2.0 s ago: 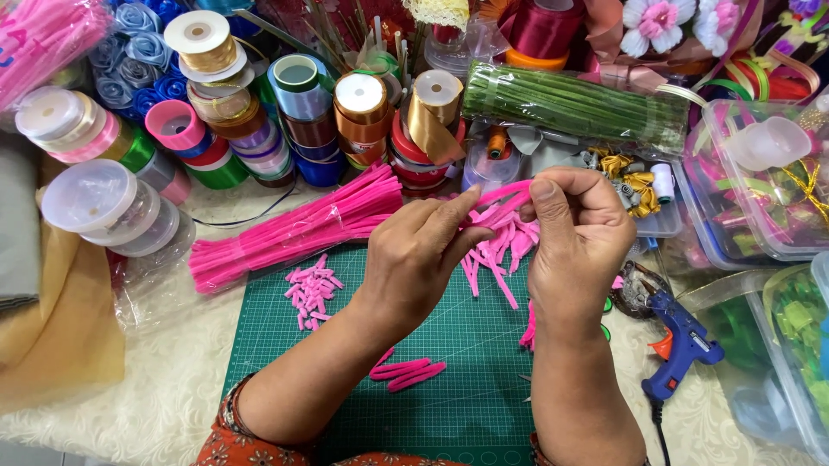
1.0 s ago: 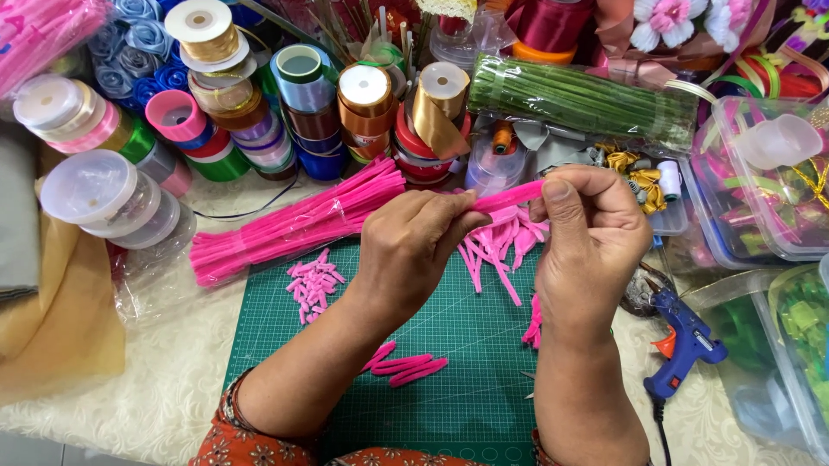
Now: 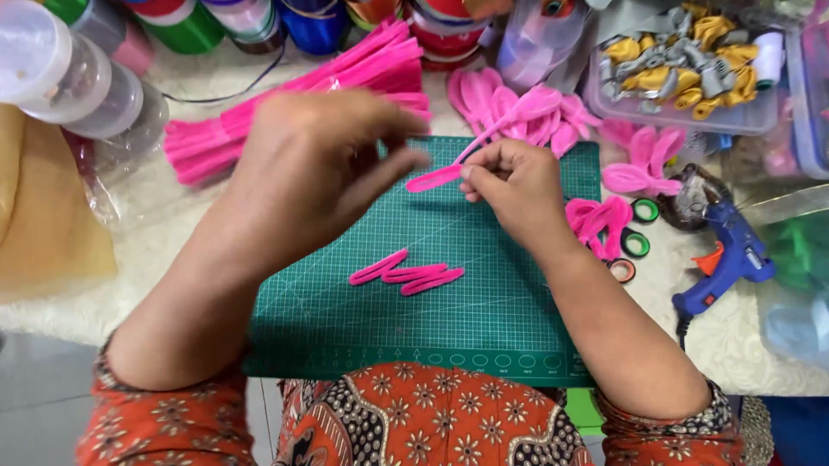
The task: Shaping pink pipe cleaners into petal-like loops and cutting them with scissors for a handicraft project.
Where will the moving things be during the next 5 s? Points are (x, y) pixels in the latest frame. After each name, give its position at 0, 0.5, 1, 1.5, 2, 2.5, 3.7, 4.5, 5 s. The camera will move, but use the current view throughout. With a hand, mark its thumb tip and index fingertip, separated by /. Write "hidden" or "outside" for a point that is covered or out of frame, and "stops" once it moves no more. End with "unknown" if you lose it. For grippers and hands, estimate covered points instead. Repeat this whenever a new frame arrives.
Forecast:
folded hot pink pipe cleaner: (435, 179) (453, 175) stops
folded hot pink pipe cleaner: (378, 267) (382, 265) (367, 226) (458, 101) (492, 147) (478, 110) (502, 112) (489, 107) (486, 106)
folded hot pink pipe cleaner: (414, 273) (399, 276) (413, 217) (492, 96) (526, 129) (505, 95) (574, 53) hidden hidden
left hand: (431, 160)/(424, 134) (369, 281)/(362, 266) (350, 231)/(349, 228) (476, 91)/(480, 87) (513, 144)/(510, 137) (486, 113)/(485, 116) (501, 147)/(499, 126) (494, 139)/(493, 115) (491, 140)/(490, 120)
right hand: (463, 170)/(465, 172) (425, 269)/(422, 266) (436, 232)/(431, 224) (460, 132)/(460, 124) (485, 167)/(490, 163) (485, 113)/(500, 80) (581, 25)/(575, 36) (494, 85)/(497, 88) (508, 84)/(503, 88)

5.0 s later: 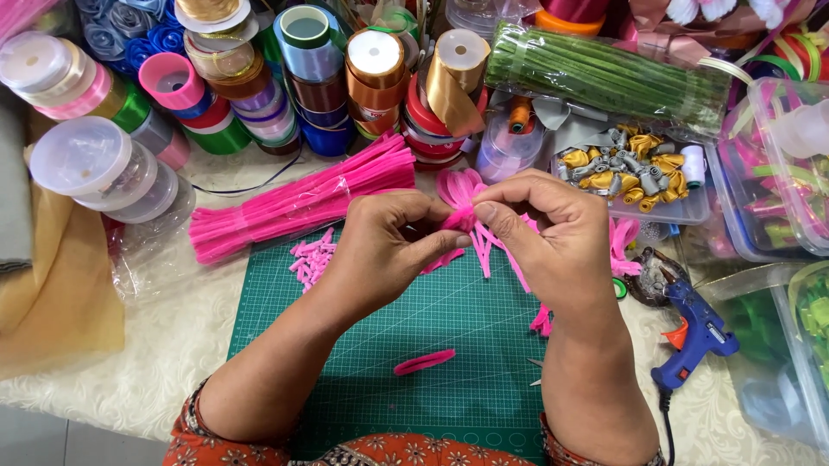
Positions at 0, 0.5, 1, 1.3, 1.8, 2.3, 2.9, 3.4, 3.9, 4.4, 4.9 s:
folded hot pink pipe cleaner: (460, 217) (455, 222) (452, 224) (455, 223) (467, 216) (422, 172) (372, 144) (439, 190) (445, 204) (455, 222) (459, 232)
folded hot pink pipe cleaner: (425, 361) (425, 361) (425, 361) (425, 361) (425, 361) (425, 361) (433, 236) (442, 241) (452, 248) (456, 262) (540, 181)
left hand: (467, 238)/(466, 222) (467, 237)/(466, 222) (468, 243)/(461, 217) (469, 238)/(442, 197) (467, 239)/(475, 223) (430, 209)/(435, 199) (398, 180)/(405, 169) (456, 218)/(455, 217) (458, 228)/(456, 235) (462, 246)/(461, 252) (459, 254)/(457, 258)
right hand: (477, 199)/(473, 201) (466, 207)/(460, 215) (461, 213)/(458, 209) (460, 212)/(457, 219) (481, 193)/(477, 200) (462, 265)/(446, 261) (442, 254)/(447, 248) (435, 220)/(447, 192) (448, 244)/(451, 197) (467, 215)/(454, 209) (595, 152)/(590, 152)

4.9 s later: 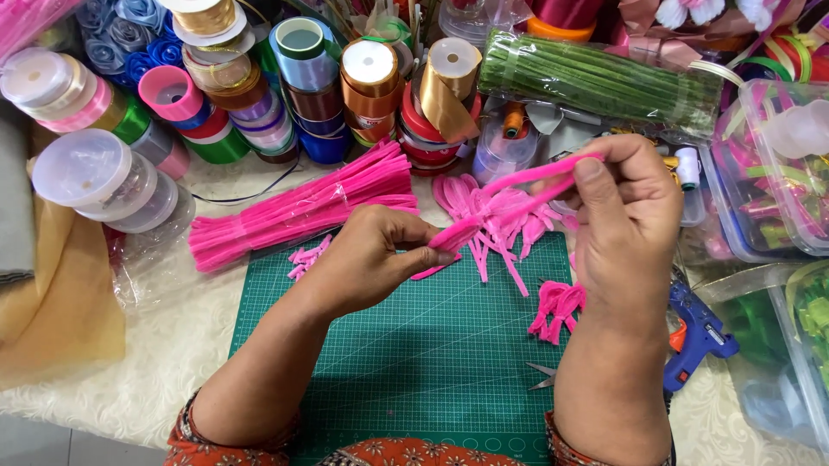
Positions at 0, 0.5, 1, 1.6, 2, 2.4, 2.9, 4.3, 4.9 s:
folded hot pink pipe cleaner: (453, 237) (467, 243) (467, 246) (462, 248) (460, 246) (461, 245) (465, 246) (465, 253) (469, 247)
folded hot pink pipe cleaner: (531, 185) (493, 219) (484, 234) hidden hidden hidden hidden hidden hidden
left hand: (454, 259)/(452, 262) (462, 274)/(434, 288) (466, 277)/(418, 288) (468, 276)/(418, 285) (468, 273)/(448, 287) (467, 271)/(440, 288) (473, 275)/(456, 289) (464, 238)/(458, 255) (474, 258)/(472, 261)
right hand: (584, 156)/(580, 156) (507, 205)/(502, 202) (498, 223)/(492, 211) (486, 222)/(482, 214) (493, 209)/(486, 202) (497, 213)/(484, 204) (490, 211)/(480, 222) stops

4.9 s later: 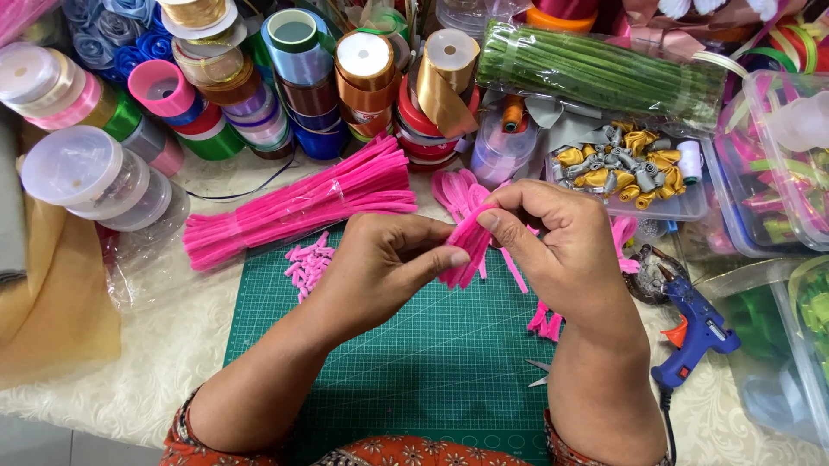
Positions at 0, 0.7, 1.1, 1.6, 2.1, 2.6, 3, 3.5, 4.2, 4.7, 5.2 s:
folded hot pink pipe cleaner: hidden (428, 265) (428, 265) (428, 265) (428, 265) (428, 265) (402, 266) (500, 206) (510, 183) (502, 188) hidden
folded hot pink pipe cleaner: (466, 246) (441, 194) (436, 191) (431, 187) (422, 177) (396, 169) (403, 173) (427, 192) (445, 211) stops
left hand: (472, 257)/(469, 260) (451, 224)/(457, 220) (446, 218)/(451, 215) (443, 213)/(449, 209) (441, 210)/(446, 203) (424, 189)/(419, 190) (427, 194)/(424, 194) (449, 213)/(443, 208) (458, 235)/(458, 235) (465, 238)/(458, 245) (457, 233)/(460, 228)
right hand: (481, 212)/(478, 219) (444, 229)/(464, 211) (473, 213)/(476, 196) (453, 222)/(455, 212) (435, 211)/(443, 207) (434, 257)/(413, 248) (412, 262)/(408, 263) (528, 174)/(541, 166) (554, 181)/(572, 188) (521, 212)/(537, 212) (483, 207)/(482, 218)

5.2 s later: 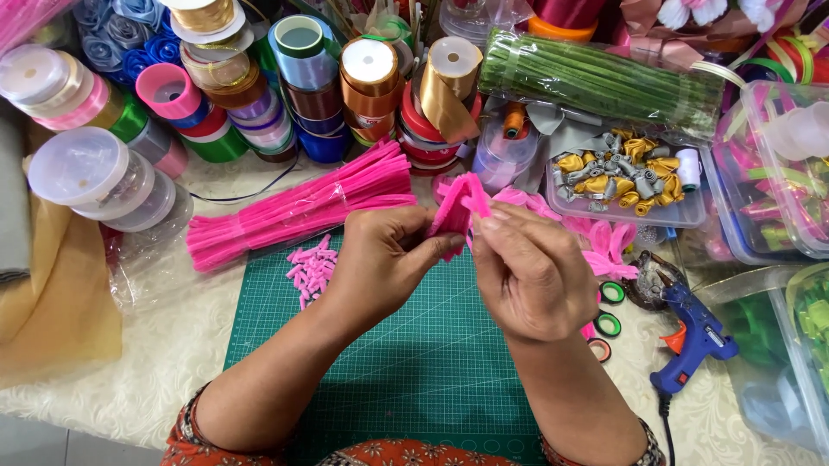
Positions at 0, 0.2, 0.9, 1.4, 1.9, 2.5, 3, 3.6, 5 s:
folded hot pink pipe cleaner: hidden hidden (475, 200) (515, 201) (512, 183) (501, 187) (497, 190) hidden (499, 231)
folded hot pink pipe cleaner: (452, 216) (454, 221) (466, 240) (475, 254) (468, 250) (465, 250) (463, 257) (454, 267) (455, 303)
left hand: (459, 236)/(461, 231) (465, 243)/(468, 234) (458, 258)/(468, 251) (472, 278)/(469, 279) (477, 278)/(454, 291) (461, 278)/(458, 276) (480, 240)/(480, 235) (468, 241)/(473, 243) (479, 278)/(477, 277)
right hand: (485, 211)/(484, 222) (468, 203)/(471, 214) (481, 187)/(483, 169) (503, 180)/(529, 154) (483, 205)/(472, 186) (484, 195)/(472, 215) (477, 193)/(465, 207) (475, 227)/(468, 223) (485, 235)/(493, 230)

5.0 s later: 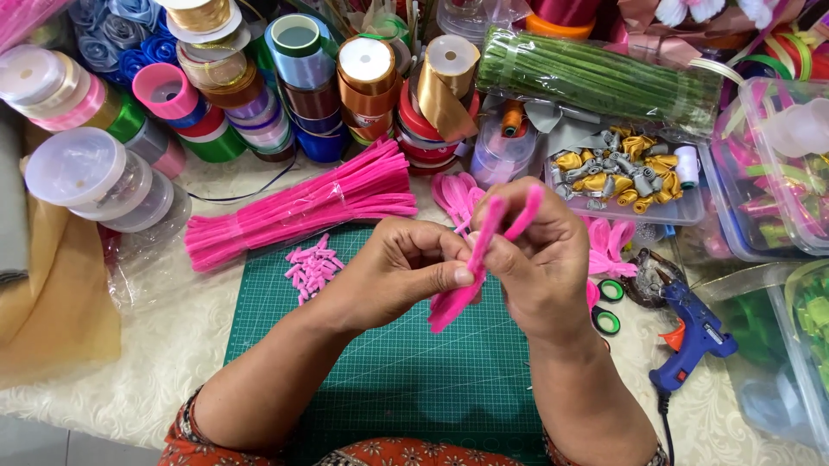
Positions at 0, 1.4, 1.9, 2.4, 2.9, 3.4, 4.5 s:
folded hot pink pipe cleaner: (491, 228) (476, 281) (467, 192) (473, 238) (485, 246) (465, 188) hidden
folded hot pink pipe cleaner: (453, 302) (408, 311) (416, 303) (423, 296) (428, 295) (428, 251) (445, 248)
left hand: (478, 276)/(475, 276) (449, 282)/(456, 287) (456, 231)/(449, 229) (452, 254)/(464, 288) (464, 263)/(460, 275) (463, 229)/(449, 232) (443, 204)/(445, 211)
right hand: (483, 234)/(491, 228) (470, 276)/(462, 271) (457, 220)/(474, 232) (467, 251)/(460, 246) (480, 261)/(470, 248) (465, 216)/(470, 226) (451, 224)/(456, 225)

